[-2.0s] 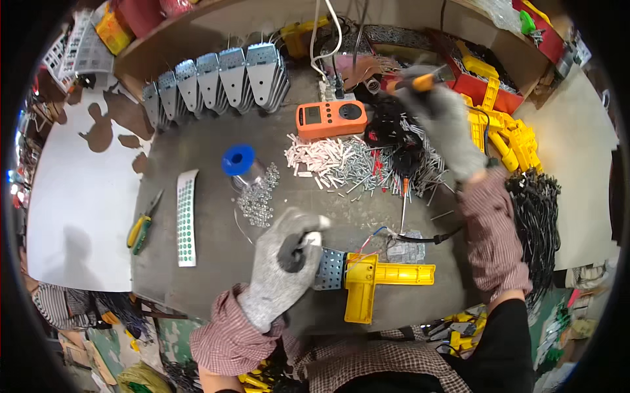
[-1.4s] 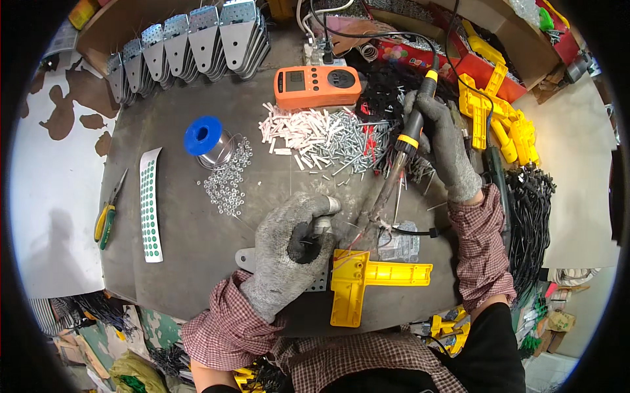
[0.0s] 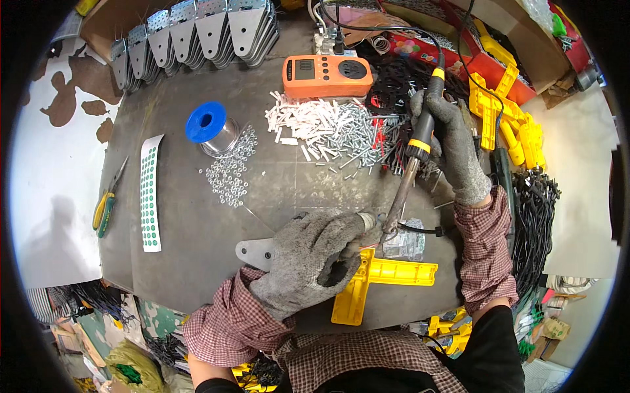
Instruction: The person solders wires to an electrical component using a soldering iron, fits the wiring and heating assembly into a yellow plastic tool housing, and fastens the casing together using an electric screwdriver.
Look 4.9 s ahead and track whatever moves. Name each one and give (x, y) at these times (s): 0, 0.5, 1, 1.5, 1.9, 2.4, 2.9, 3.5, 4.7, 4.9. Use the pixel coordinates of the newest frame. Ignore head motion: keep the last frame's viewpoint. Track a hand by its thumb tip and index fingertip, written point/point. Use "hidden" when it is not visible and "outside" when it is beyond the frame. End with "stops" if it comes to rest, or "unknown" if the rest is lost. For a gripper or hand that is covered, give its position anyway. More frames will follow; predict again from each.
black and yellow soldering iron: (419, 145) (419, 143) (424, 139) (446, 84) (411, 87) (398, 82) stops
yellow tool housing with metal heating plate: (362, 270) (361, 271) (363, 269) (369, 290) (369, 290) (377, 280) (362, 271) (371, 263) (354, 251) (347, 252)
black power cord: (438, 232) (438, 232) (438, 232) (438, 232) (436, 225) (495, 203) (484, 216) (484, 216) (490, 201) (490, 201)
small green and orange screwdriver: (413, 168) (413, 168) (413, 168) (413, 168) (413, 168) (413, 168) (413, 168) (413, 168) (415, 164) (437, 150)
left hand: (348, 247)/(361, 220) (358, 256)/(369, 217) (351, 249)/(366, 224) (390, 248)/(392, 216) (411, 219)/(408, 198) (392, 260)/(397, 250) (348, 267)/(361, 238) (347, 278)/(361, 263) (350, 289)/(354, 270) (345, 293)/(351, 270)
right hand: (430, 97)/(414, 113) (431, 95)/(415, 111) (440, 97)/(422, 103) (421, 75)/(429, 55) (399, 86)/(401, 61) (421, 257)/(413, 223) (396, 257)/(388, 246) (381, 235)/(381, 222) (405, 149)/(420, 132) (425, 162)/(434, 138)

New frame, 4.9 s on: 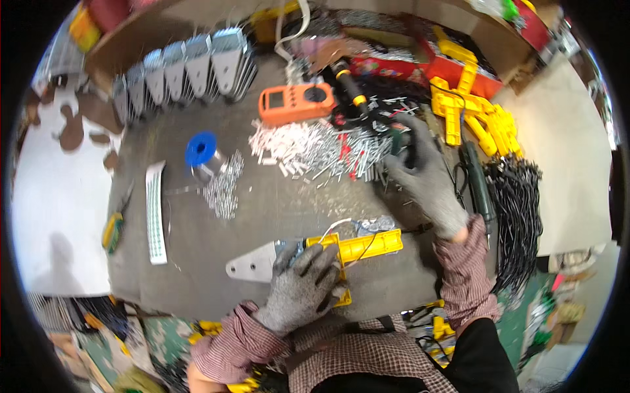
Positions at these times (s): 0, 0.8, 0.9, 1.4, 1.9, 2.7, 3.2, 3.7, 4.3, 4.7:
yellow tool housing with metal heating plate: (331, 251) (335, 278) (335, 278) (335, 278) (328, 250) (331, 242) (328, 247) stops
yellow plastic housing cover: hidden hidden hidden hidden hidden hidden hidden hidden (506, 128) (513, 204)
black power cord: (459, 187) (455, 197) (462, 198) (464, 195) (440, 198) (445, 202) stops
small green and orange screwdriver: (399, 152) (389, 163) (387, 164) (381, 171) stops
left hand: (335, 291)/(337, 268) (363, 279)/(358, 236) (396, 237)/(406, 173) (373, 270)/(368, 213) (324, 282)/(329, 265) (341, 288)/(344, 258) (352, 307)/(342, 271) (350, 304)/(340, 274) (351, 298)/(339, 269) (348, 302)/(337, 274)
right hand: (390, 165)/(397, 142) (346, 262)/(343, 247) (344, 258)/(330, 240) (426, 231)/(427, 213) (412, 245)/(405, 230) (357, 257)/(342, 241) (355, 262)/(335, 250) (357, 263)/(329, 257) (473, 112)/(473, 105) (486, 185)/(485, 164)

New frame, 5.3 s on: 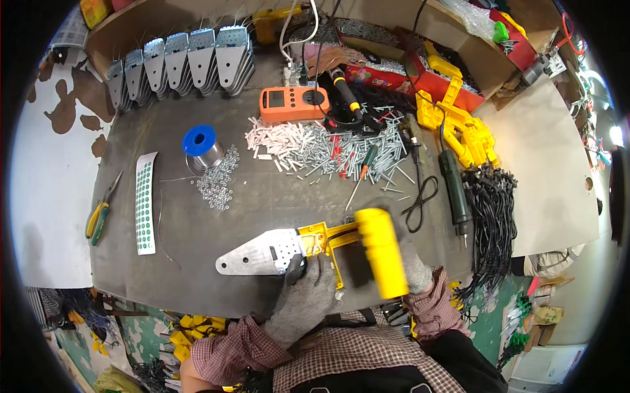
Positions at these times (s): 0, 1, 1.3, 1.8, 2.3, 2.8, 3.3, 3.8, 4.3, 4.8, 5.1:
yellow tool housing with metal heating plate: (315, 241) (283, 249) (283, 249) (289, 243) (290, 244) (290, 244) (289, 255) (302, 249) (311, 262) (293, 249) (288, 246)
yellow plastic housing cover: (381, 252) (311, 242) (311, 242) (317, 242) (318, 244) (318, 244) (314, 247) (317, 251) (315, 268) (316, 245) (313, 244)
left hand: (331, 297)/(326, 270) (308, 153)/(306, 138) (298, 149)/(298, 141) (305, 295)/(319, 274) (306, 273)/(313, 252) (300, 145)/(301, 136) (315, 185)/(317, 171) (363, 220)/(358, 211) (370, 227)/(381, 210) (317, 182)/(324, 170) (312, 178)/(317, 169)
right hand: (360, 240)/(363, 214) (319, 150)/(317, 141) (312, 145)/(316, 136) (347, 278)/(340, 266) (342, 268)/(335, 255) (318, 144)/(317, 132) (377, 232)/(374, 211) (370, 242)/(372, 232) (370, 242)/(375, 234) (371, 244)/(367, 222) (367, 245)/(364, 224)

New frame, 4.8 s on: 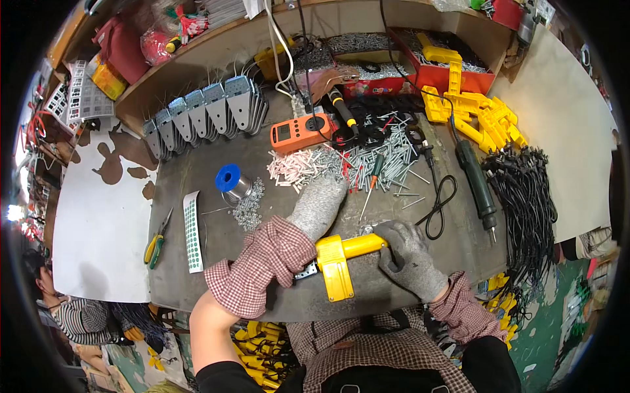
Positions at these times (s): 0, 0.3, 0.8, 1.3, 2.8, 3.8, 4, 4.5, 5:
yellow tool housing with metal heating plate: (317, 262) (312, 260) (314, 263) (317, 265) (317, 265) (310, 263) (310, 263) (317, 271) (325, 273)
yellow plastic housing cover: (338, 256) (335, 257) (337, 259) (337, 259) (339, 260) (334, 258) (334, 258) (335, 269) (329, 279)
left hand: (334, 199)/(339, 187) (328, 196)/(332, 187) (318, 246)/(324, 238) (325, 249)/(329, 234) (322, 248)/(328, 236) (321, 206)/(326, 195) (340, 217)/(344, 201) (346, 242)/(360, 223) (335, 251)/(339, 240)
right hand: (388, 250)/(379, 231) (385, 253)/(376, 233) (383, 254)/(375, 232) (382, 255)/(374, 232) (382, 256)/(375, 229) (400, 272)/(394, 263) (373, 273)/(365, 260) (366, 273)/(355, 260) (354, 276)/(345, 263)

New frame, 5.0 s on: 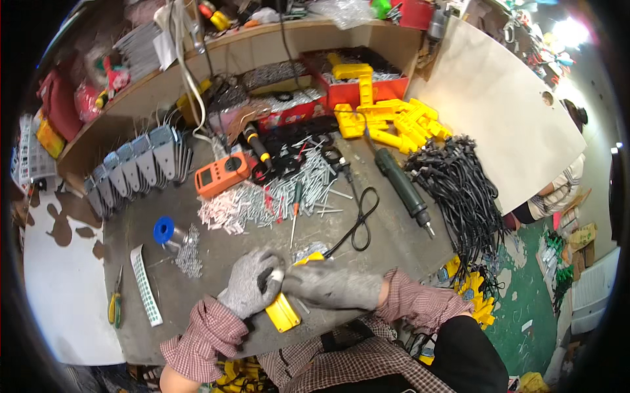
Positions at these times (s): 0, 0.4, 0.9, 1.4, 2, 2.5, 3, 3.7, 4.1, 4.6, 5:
yellow tool housing with metal heating plate: (276, 300) (277, 297) (281, 296) (286, 286) (267, 285) (263, 289) (263, 289) (275, 272) (277, 268) (276, 271) (277, 275)
yellow plastic housing cover: (281, 305) (287, 297) (289, 297) (300, 278) (304, 318) (270, 284) (269, 283) (324, 299) (287, 258) (323, 296) (284, 268)
dark green electric screwdriver: (402, 186) (402, 186) (402, 186) (408, 175) (328, 237) (310, 242) (306, 215) (256, 359) (254, 364) (278, 346) (293, 342)
left hand: (279, 277)/(281, 266) (287, 269)/(285, 260) (289, 268)/(286, 254) (297, 285)/(293, 259) (328, 271)/(323, 243) (321, 271)/(319, 246) (319, 273)/(312, 251) (334, 260)/(317, 236) (335, 260)/(320, 236) (330, 258)/(318, 242) (329, 262)/(317, 235)
right hand: (303, 297)/(291, 287) (316, 304)/(317, 290) (316, 289)/(301, 281) (407, 191)/(416, 165) (384, 263)/(346, 225) (350, 252)/(324, 252) (349, 214)/(325, 227) (336, 374)/(276, 348) (326, 377)/(268, 341) (334, 354)/(299, 324) (352, 357)/(299, 327)

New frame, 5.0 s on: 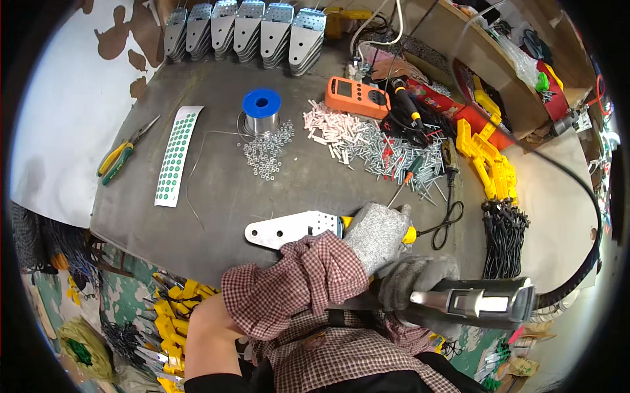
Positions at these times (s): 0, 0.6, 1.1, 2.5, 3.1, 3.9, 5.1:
yellow tool housing with metal heating plate: (343, 227) (348, 238) (347, 243) (335, 247) (342, 245) (319, 249) (331, 246)
yellow plastic housing cover: (349, 224) (364, 258) (363, 265) (358, 250) (364, 249) (344, 251) (353, 251)
dark green electric screwdriver: (458, 300) (436, 218) (397, 184) (448, 218) (449, 220) (431, 217) (451, 244)
left hand: (397, 242)/(398, 211) (360, 257)/(352, 222) (356, 258)/(347, 226) (329, 270)/(328, 225) (334, 272)/(349, 235) (321, 271)/(313, 228) (324, 267)/(327, 224)
right hand: (448, 334)/(416, 290) (394, 250)/(383, 197) (365, 216)/(367, 169) (483, 210)/(474, 197) (482, 214)/(471, 203) (465, 205)/(448, 193) (488, 240)/(479, 220)

